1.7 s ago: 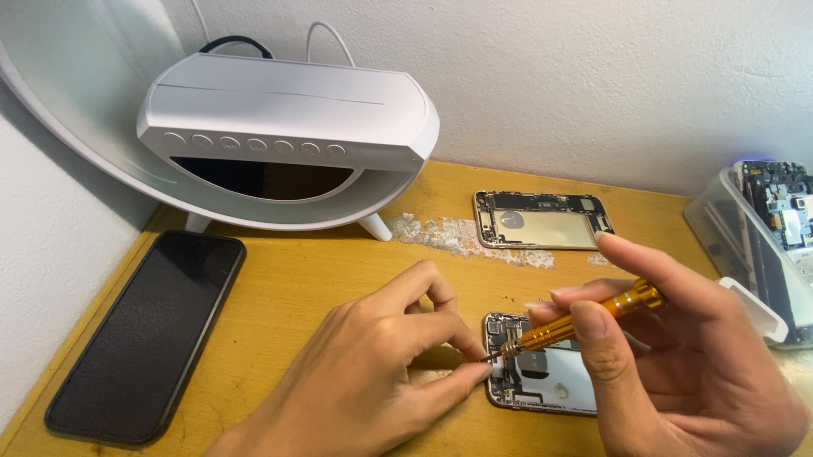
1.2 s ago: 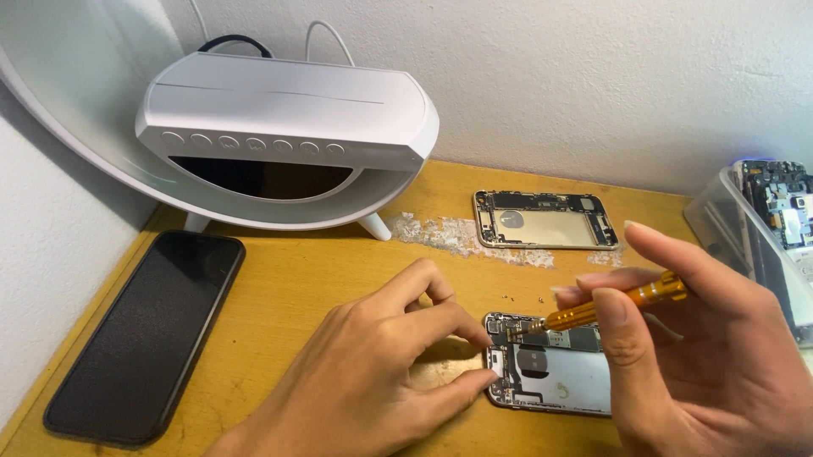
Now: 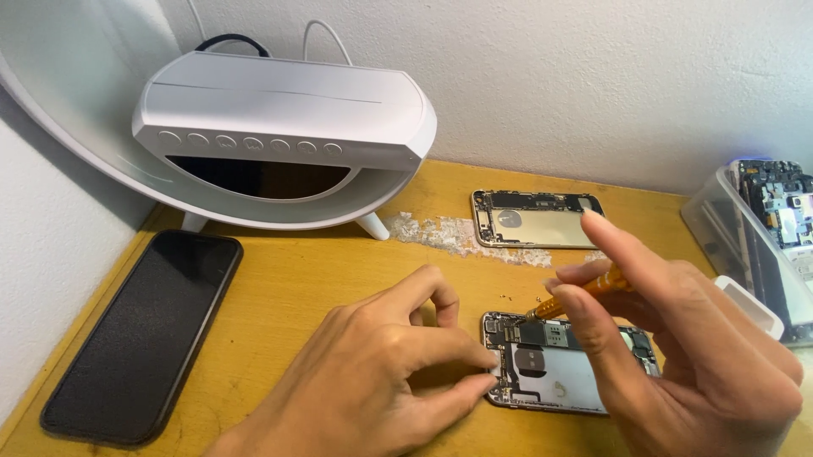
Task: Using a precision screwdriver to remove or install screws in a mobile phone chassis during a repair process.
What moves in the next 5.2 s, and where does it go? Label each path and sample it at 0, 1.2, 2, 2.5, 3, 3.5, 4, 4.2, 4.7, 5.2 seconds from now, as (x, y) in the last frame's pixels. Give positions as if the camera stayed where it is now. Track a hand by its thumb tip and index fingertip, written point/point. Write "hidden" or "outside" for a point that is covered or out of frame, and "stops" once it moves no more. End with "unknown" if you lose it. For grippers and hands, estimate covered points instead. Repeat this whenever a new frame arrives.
gold precision screwdriver: (584, 289) (569, 279) (602, 269) (578, 277) (593, 290) (585, 298) (583, 306) (581, 305) (579, 307) (626, 287)
open silver phone chassis with logic board: (564, 363) (565, 367) (565, 364) (559, 365) (546, 364) stops
left hand: (483, 379)/(491, 368) (486, 379)/(483, 377) (484, 376)/(481, 376) (480, 374)/(475, 370) (482, 359)/(459, 340) (480, 351)/(466, 341) (472, 348)/(465, 341) (473, 349)/(467, 340) (474, 351)/(468, 343) (481, 371)/(479, 322)
right hand: (567, 281)/(595, 216) (570, 257)/(584, 203) (557, 279)/(632, 212) (541, 283)/(594, 230) (567, 286)/(634, 223) (556, 293)/(619, 230) (554, 301)/(617, 240) (549, 305)/(610, 240) (545, 303)/(604, 242) (590, 280)/(662, 222)

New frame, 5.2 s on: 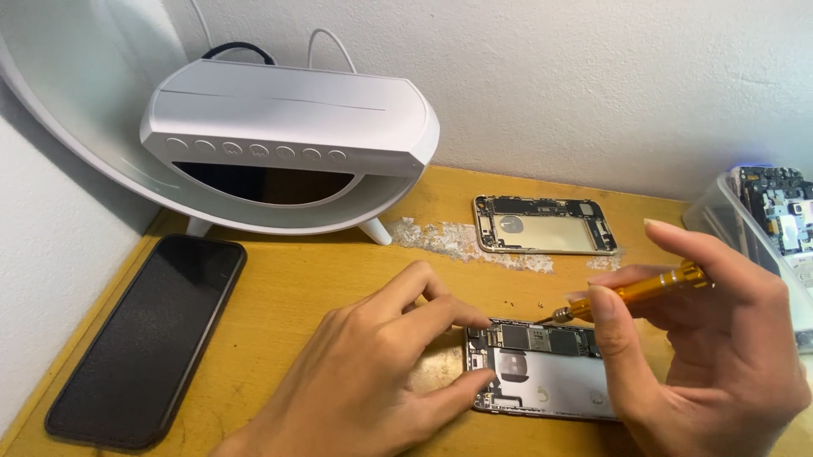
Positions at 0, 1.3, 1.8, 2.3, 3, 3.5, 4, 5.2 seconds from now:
gold precision screwdriver: (630, 293) (635, 295) (632, 297) (621, 301) (600, 297) stops
left hand: (485, 375)/(483, 327) (482, 377)/(484, 330) (483, 377)/(484, 330) (486, 379)/(483, 332) (484, 377)/(479, 335) (483, 377)/(481, 336) (482, 376)/(481, 351) (478, 373)/(468, 367)
right hand: (594, 285)/(665, 229) (599, 282)/(659, 228) (597, 281)/(657, 228) (590, 275)/(634, 233) (604, 276)/(610, 215) (582, 273)/(605, 218) (598, 272)/(609, 212) (593, 274)/(589, 234)

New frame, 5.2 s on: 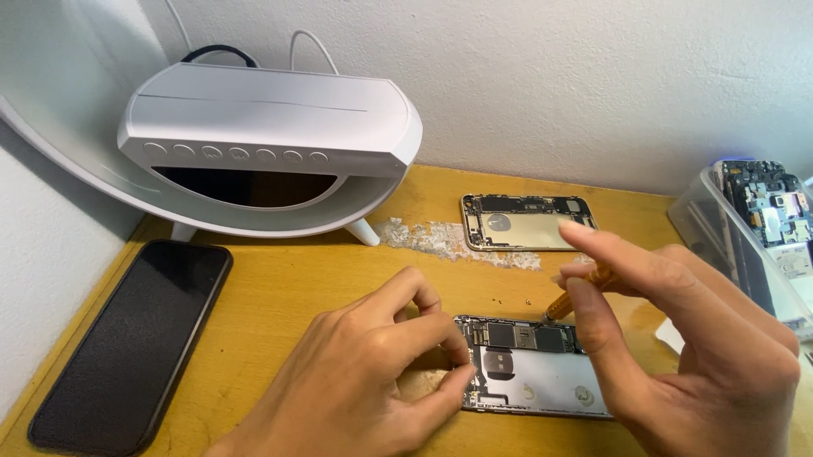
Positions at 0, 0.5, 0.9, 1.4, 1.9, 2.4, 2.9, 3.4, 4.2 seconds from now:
gold precision screwdriver: (582, 288) (600, 275) (577, 277) (583, 286) (569, 314) (565, 319) stops
open silver phone chassis with logic board: (537, 366) (529, 363) (520, 364) stops
left hand: (465, 368)/(454, 363) (456, 365)/(444, 362) (449, 364)/(439, 358) (456, 361)/(438, 349) (469, 359)/(456, 337) (470, 360)/(452, 347) stops
right hand: (574, 268)/(569, 227) (555, 278)/(614, 213) (552, 279)/(605, 240) (554, 287)/(610, 247) (540, 314)/(607, 262) (534, 318)/(596, 267) (530, 321)/(593, 269) (531, 328)/(598, 272) (529, 324)/(591, 273)

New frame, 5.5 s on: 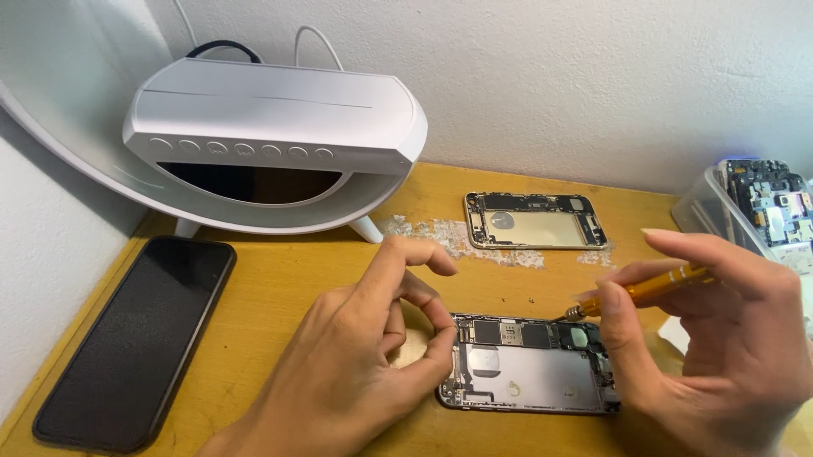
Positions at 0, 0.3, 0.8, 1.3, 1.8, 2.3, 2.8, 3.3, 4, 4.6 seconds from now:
gold precision screwdriver: (638, 291) (639, 290) (634, 292) (630, 295) (628, 294) (635, 287) (574, 311) (576, 311) (585, 308) (636, 287)
left hand: (441, 346)/(450, 279) (463, 346)/(464, 324) (457, 349)/(463, 332) (450, 350)/(458, 344) (454, 353)/(461, 343) (457, 355)/(460, 343) (480, 384)/(482, 360) (477, 375)/(477, 362) (478, 375)/(481, 356) (477, 378)/(476, 346)
right hand: (603, 280)/(665, 235) (607, 276)/(662, 233) (598, 280)/(655, 236) (593, 279)/(651, 240) (591, 279)/(648, 240) (596, 276)/(655, 232) (549, 303)/(603, 242) (548, 305)/(606, 243) (557, 299)/(616, 240) (606, 269)/(663, 228)

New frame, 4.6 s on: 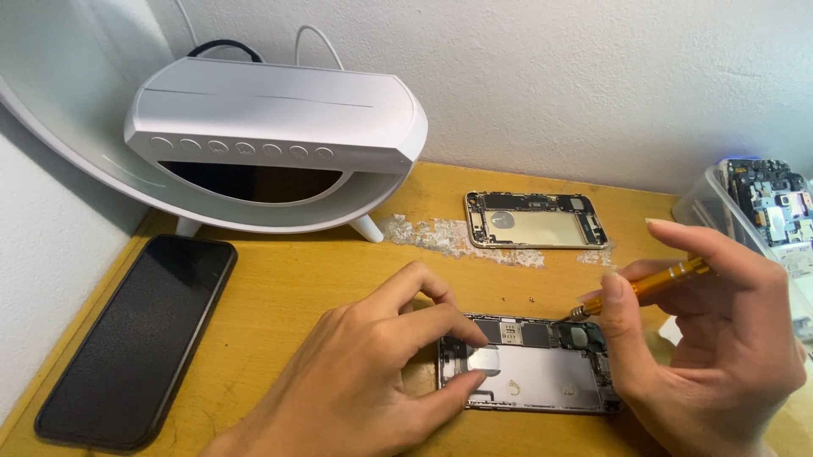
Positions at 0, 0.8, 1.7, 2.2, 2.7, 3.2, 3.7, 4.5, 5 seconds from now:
gold precision screwdriver: (638, 288) (610, 288) (606, 292) (607, 280) (589, 280) (590, 287) (569, 308) stops
left hand: (478, 379)/(477, 347) (479, 381)/(476, 351) (476, 381)/(473, 352) (476, 382)/(476, 350) (474, 382)/(475, 347) (475, 382)/(480, 340) (472, 355)/(450, 330) (468, 350)/(459, 342) (468, 351)/(459, 340)
right hand: (607, 270)/(665, 229) (612, 268)/(632, 210) (580, 264)/(618, 220) (575, 281)/(630, 217) (560, 288)/(617, 250) (559, 290)/(620, 254) (544, 303)/(612, 265) (552, 301)/(612, 265) (544, 301)/(610, 263)

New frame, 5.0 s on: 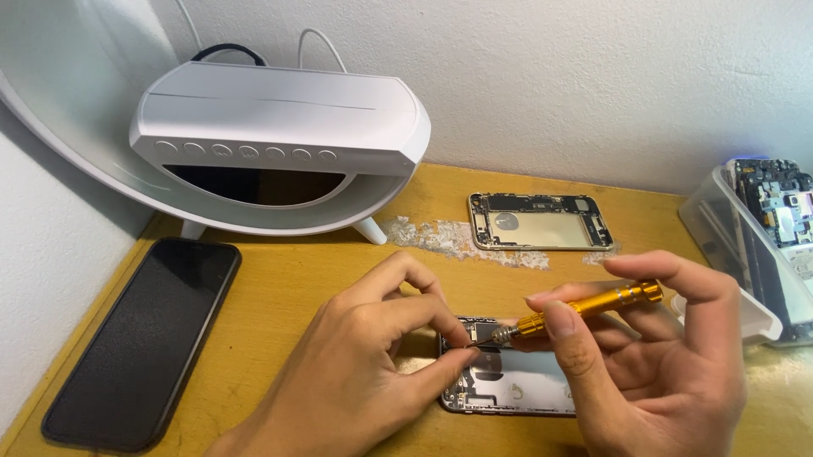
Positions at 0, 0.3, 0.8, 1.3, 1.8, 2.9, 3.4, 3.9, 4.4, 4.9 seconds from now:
gold precision screwdriver: (574, 311) (574, 311) (575, 313) (658, 320) (661, 316) (633, 311) (628, 313) (625, 307) (628, 311) (618, 307)
left hand: (473, 355)/(465, 344) (474, 354)/(464, 345) (474, 357)/(466, 344) (479, 370)/(477, 321) (481, 375)/(474, 322) (478, 376)/(476, 334) (481, 376)/(482, 335) (483, 374)/(481, 337) stops
right hand: (551, 304)/(618, 266) (544, 306)/(615, 269) (546, 309)/(614, 271) (619, 302)/(696, 255) (623, 291)/(691, 250) (648, 285)/(651, 231) (618, 283)/(642, 239) (641, 295)/(640, 218) (638, 295)/(631, 238) (616, 294)/(628, 231)

